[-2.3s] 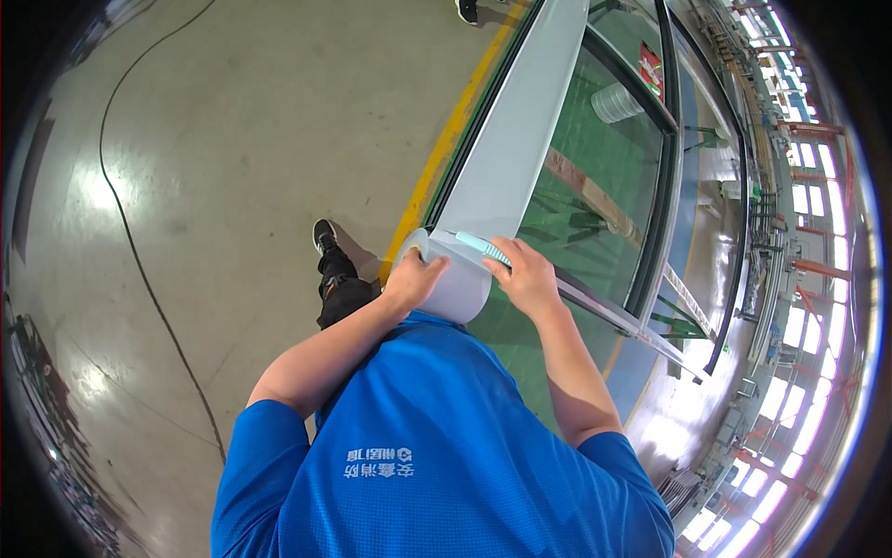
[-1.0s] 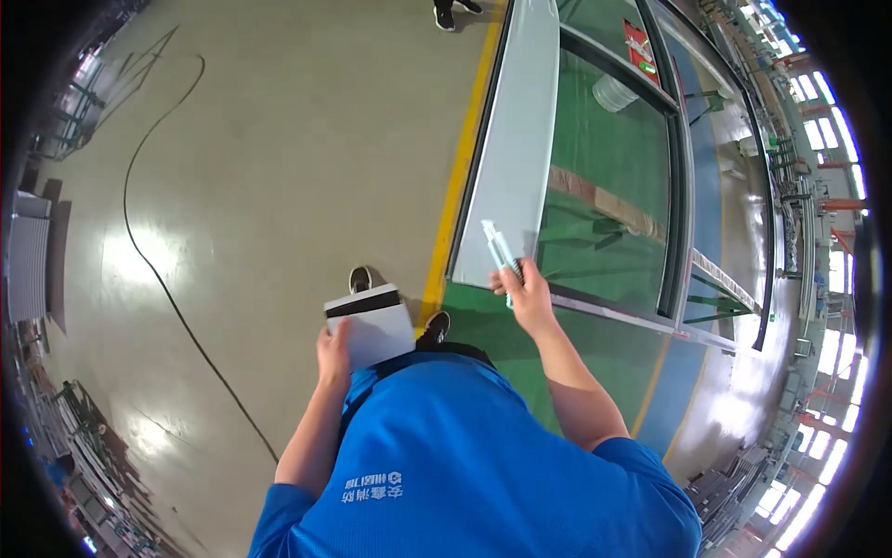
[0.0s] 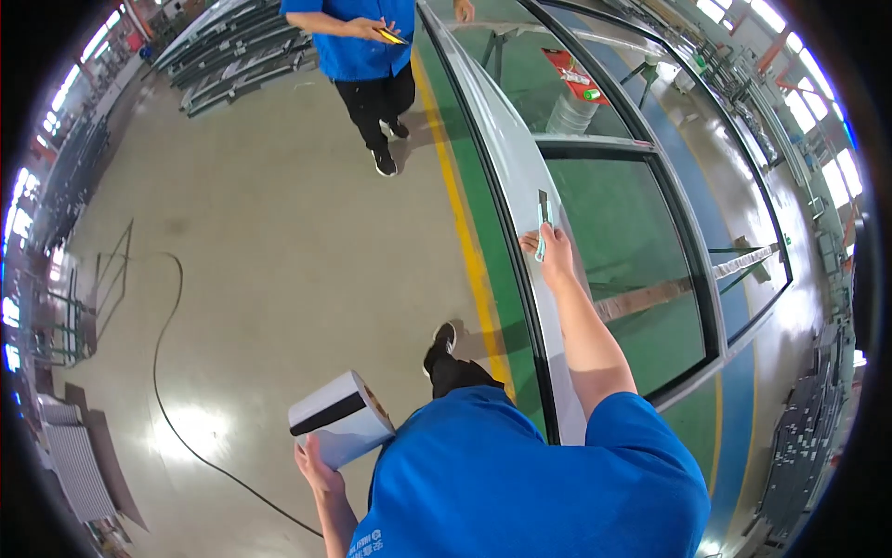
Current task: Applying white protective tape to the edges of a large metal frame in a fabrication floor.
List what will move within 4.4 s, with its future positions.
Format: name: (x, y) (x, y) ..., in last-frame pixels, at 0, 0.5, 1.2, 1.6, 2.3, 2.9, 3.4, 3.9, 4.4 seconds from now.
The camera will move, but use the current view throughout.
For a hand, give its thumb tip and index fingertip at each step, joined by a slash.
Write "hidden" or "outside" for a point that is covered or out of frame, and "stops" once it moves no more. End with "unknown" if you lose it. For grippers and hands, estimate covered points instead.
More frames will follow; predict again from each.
white protective tape roll: (340, 420) (351, 283) (498, 388) (507, 473) (506, 540) (506, 545) (520, 549) (519, 550) outside
light blue utility knife: (544, 223) (540, 153) (604, 199) (605, 341) (611, 477) (597, 459) (600, 447) (618, 472) (580, 475)
left hand: (307, 438)/(310, 428) (315, 281)/(316, 277) (505, 378)/(503, 361) (455, 493)/(487, 478) (500, 503)/(522, 512) (587, 411)/(581, 405) (584, 412)/(579, 406) (551, 413)/(546, 405) (530, 418)/(528, 417)
right hand: (545, 224)/(539, 231) (540, 154)/(536, 160) (606, 201)/(601, 216) (604, 345)/(619, 332) (604, 466)/(609, 465) (593, 448)/(587, 454) (593, 436)/(588, 447) (621, 457)/(627, 459) (580, 461)/(571, 465)

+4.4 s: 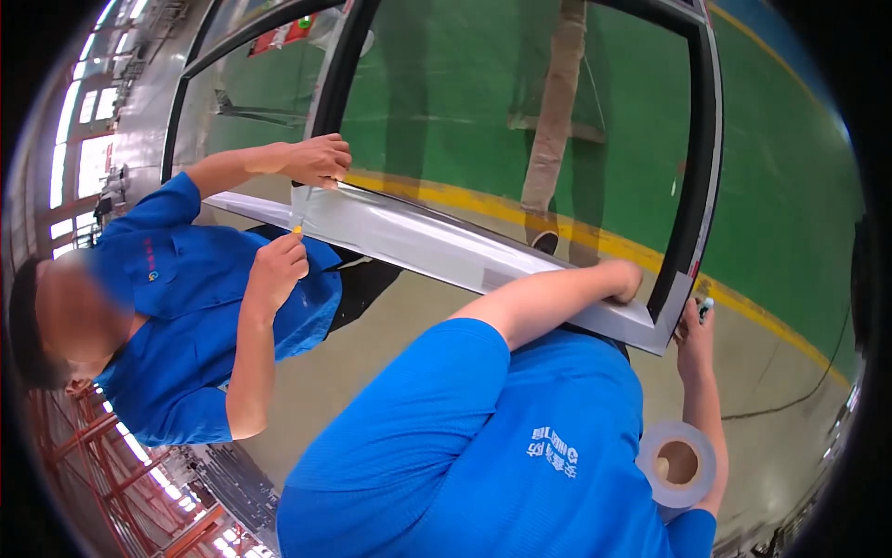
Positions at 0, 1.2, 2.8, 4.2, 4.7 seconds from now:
white protective tape roll: (676, 465) (607, 486) (651, 454) (696, 446) (758, 379)
light blue utility knife: (704, 307) (656, 331) (663, 325) (746, 347) (811, 327)
left hand: (622, 297)/(621, 292) (602, 312)/(594, 302) (502, 275)/(479, 278) (678, 448)/(680, 435) (734, 395)/(733, 384)
right hand: (691, 301)/(691, 300) (646, 321)/(650, 318) (652, 318)/(652, 308) (738, 340)/(754, 336) (807, 321)/(812, 310)

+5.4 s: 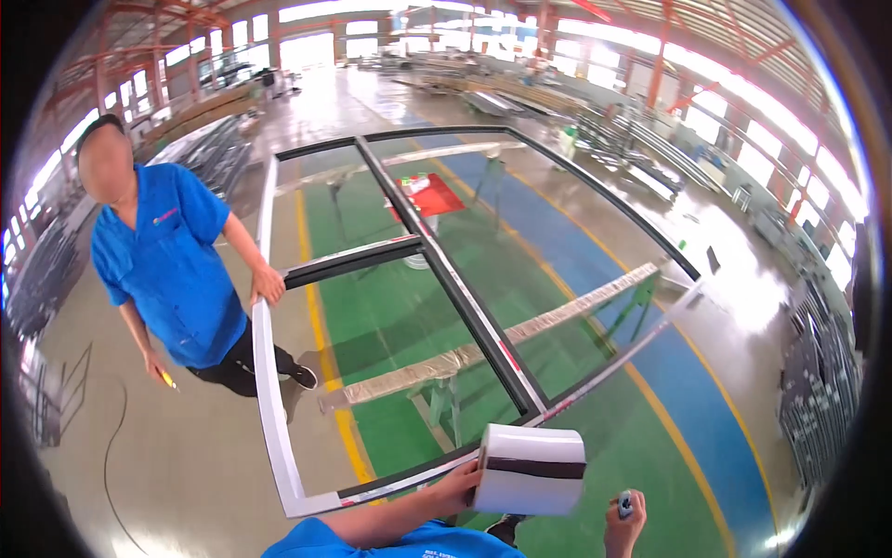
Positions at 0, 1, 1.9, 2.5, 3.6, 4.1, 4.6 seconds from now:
white protective tape roll: (531, 470) (419, 456) (381, 479) (385, 479) (377, 476) (472, 479) (571, 474)
light blue utility knife: (626, 504) (458, 415) (391, 436) (393, 433) (399, 434) (479, 428) (578, 428)
left hand: (492, 476)/(500, 468) (403, 507)/(424, 495) (397, 504)/(390, 506) (402, 501)/(402, 502) (401, 493)/(393, 499) (473, 511)/(471, 497) (577, 495)/(564, 492)
right hand: (613, 504)/(615, 500) (452, 441)/(437, 431) (385, 453)/(384, 455) (387, 453)/(386, 451) (390, 452)/(393, 448) (451, 440)/(460, 452) (563, 443)/(560, 452)

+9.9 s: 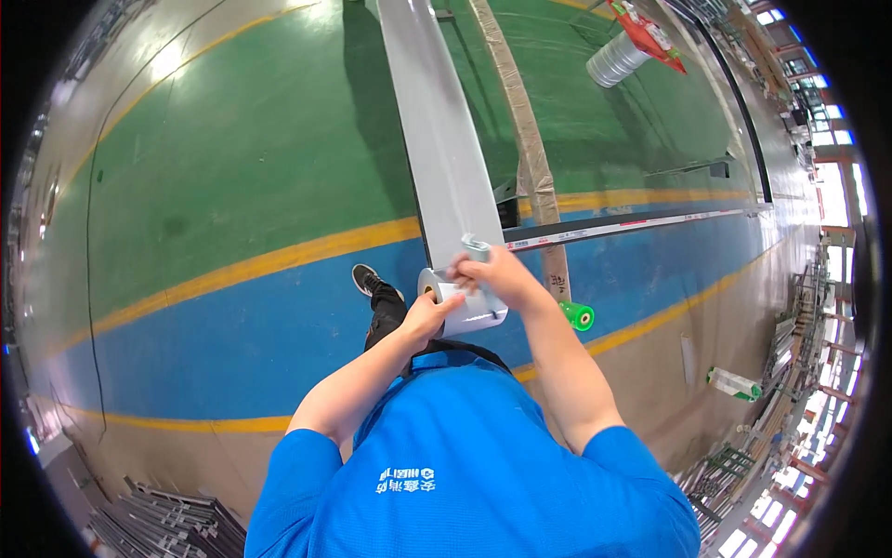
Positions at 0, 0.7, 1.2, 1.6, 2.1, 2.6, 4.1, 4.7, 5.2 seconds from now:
white protective tape roll: (464, 300) (466, 303) (462, 304) (465, 306) (445, 316) (506, 371) (544, 335) (564, 350) (564, 350)
light blue utility knife: (477, 251) (521, 267) (483, 260) (586, 254) (501, 321) (547, 394) (556, 377) (565, 402) (516, 286)
left hand: (459, 295)/(453, 297) (463, 298)/(454, 299) (463, 299)/(456, 303) (458, 301)/(451, 302) (436, 311)/(435, 308) (472, 339)/(465, 317) (459, 274)/(462, 221) (431, 200)/(441, 154) (419, 109)/(427, 75)
right hand: (462, 268)/(456, 270) (545, 251)/(529, 256) (483, 250)/(475, 253) (577, 241)/(576, 243) (486, 327)/(493, 322) (533, 386)/(531, 378) (568, 358)/(558, 358) (586, 391)/(576, 387) (529, 272)/(515, 278)

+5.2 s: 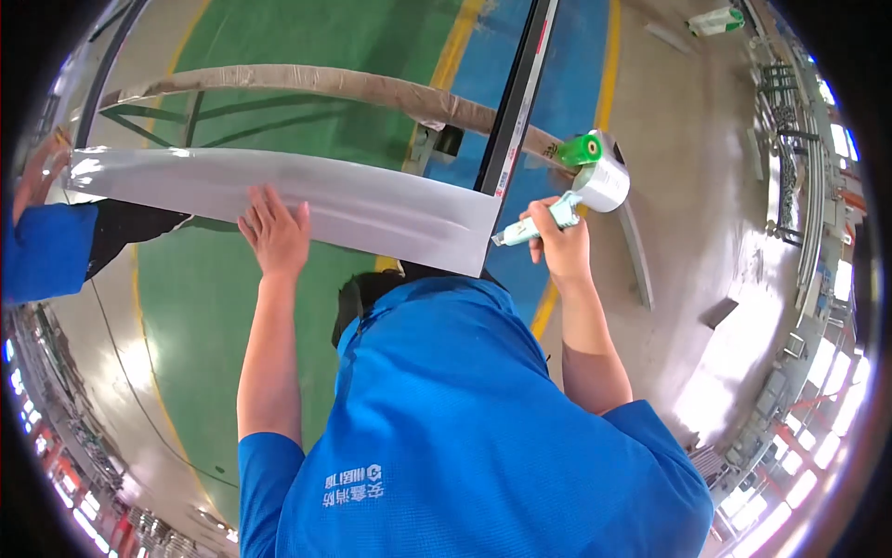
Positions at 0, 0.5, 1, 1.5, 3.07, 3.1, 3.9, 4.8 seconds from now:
light blue utility knife: (538, 223) (509, 219) (567, 160) (542, 243) (567, 231) (563, 225) (368, 128) (485, 468)
left hand: (305, 205)/(269, 183) (457, 194)/(447, 192) (449, 213)/(443, 213) (443, 241)/(427, 239) (461, 252)/(452, 250) (465, 253)/(452, 250) (176, 156)/(168, 169) (228, 192)/(215, 172)
right hand: (535, 204)/(530, 215) (493, 211)/(499, 222) (554, 142)/(554, 148) (543, 226)/(539, 232) (562, 218)/(563, 214) (562, 215)/(562, 211) (366, 107)/(372, 117) (542, 370)/(544, 360)

